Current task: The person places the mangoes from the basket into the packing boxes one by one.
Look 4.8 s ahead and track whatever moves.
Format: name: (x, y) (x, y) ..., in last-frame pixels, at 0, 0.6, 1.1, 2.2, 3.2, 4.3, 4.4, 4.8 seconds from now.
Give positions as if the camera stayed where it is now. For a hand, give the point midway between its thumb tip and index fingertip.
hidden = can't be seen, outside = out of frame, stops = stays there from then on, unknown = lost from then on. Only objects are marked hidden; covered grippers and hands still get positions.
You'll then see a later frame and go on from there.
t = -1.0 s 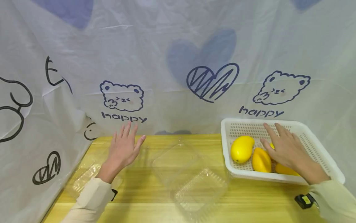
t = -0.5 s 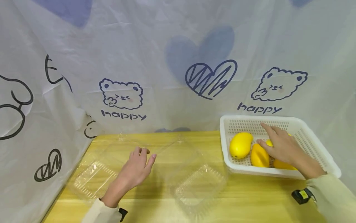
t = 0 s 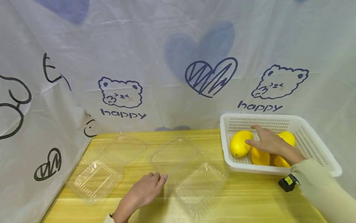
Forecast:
clear plastic clamshell box: (190, 174) (190, 174) (198, 179) (194, 180) (185, 164) stops
large yellow mango: (241, 144) (240, 143) (240, 144) (241, 138) (246, 131) (251, 133) (250, 134) (246, 136)
left hand: (164, 175) (173, 182) (171, 182) (166, 184) (158, 166) stops
right hand: (244, 132) (238, 135) (232, 141) (231, 135) (240, 125) (247, 124) (247, 126) (243, 128)

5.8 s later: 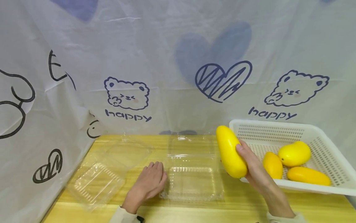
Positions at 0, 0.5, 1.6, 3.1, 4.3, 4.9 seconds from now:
large yellow mango: (231, 152) (218, 157) (196, 169) (188, 184) stops
right hand: (229, 140) (216, 146) (196, 167) (189, 179) (191, 178) (193, 175)

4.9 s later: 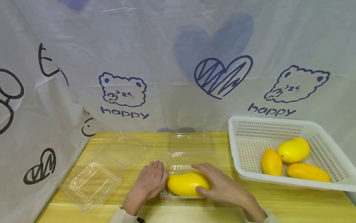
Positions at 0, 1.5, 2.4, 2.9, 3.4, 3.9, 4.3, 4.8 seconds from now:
right hand: (192, 174) (234, 142) (252, 145) (258, 148) (257, 149) (255, 156) unknown

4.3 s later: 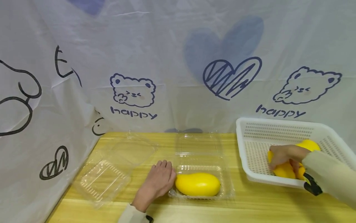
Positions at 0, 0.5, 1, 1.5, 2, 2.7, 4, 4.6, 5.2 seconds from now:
small orange-yellow mango: (282, 164) (284, 161) (285, 156) (287, 156) (288, 150) (291, 147) (276, 144) (259, 146) (247, 151)

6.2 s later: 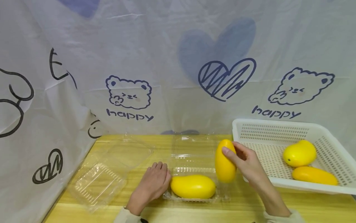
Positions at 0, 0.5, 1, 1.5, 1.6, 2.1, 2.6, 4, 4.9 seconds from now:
small orange-yellow mango: (226, 161) (213, 163) (204, 163) (198, 164) (196, 165) (193, 166) (189, 169) (184, 170) (184, 170)
right hand: (221, 144) (212, 148) (205, 151) (201, 156) (200, 157) (198, 160) (196, 163) (201, 150) (213, 149)

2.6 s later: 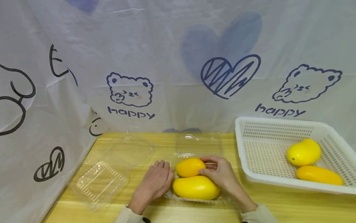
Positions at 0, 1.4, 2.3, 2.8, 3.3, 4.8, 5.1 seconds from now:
clear plastic clamshell box: (199, 171) (196, 171) (195, 171) (194, 170) (194, 166) (193, 161) (193, 159)
large yellow mango: (196, 188) (196, 188) (196, 188) (196, 188) (196, 188) (192, 172) (192, 169)
small orange-yellow mango: (191, 167) (186, 169) (186, 169) (186, 169) (186, 169) (184, 157) (185, 155)
left hand: (169, 167) (167, 167) (165, 167) (165, 169) (165, 169) (166, 160) (168, 156)
right hand: (198, 162) (203, 148) (215, 148) (213, 147) (212, 143) (213, 133) (213, 135)

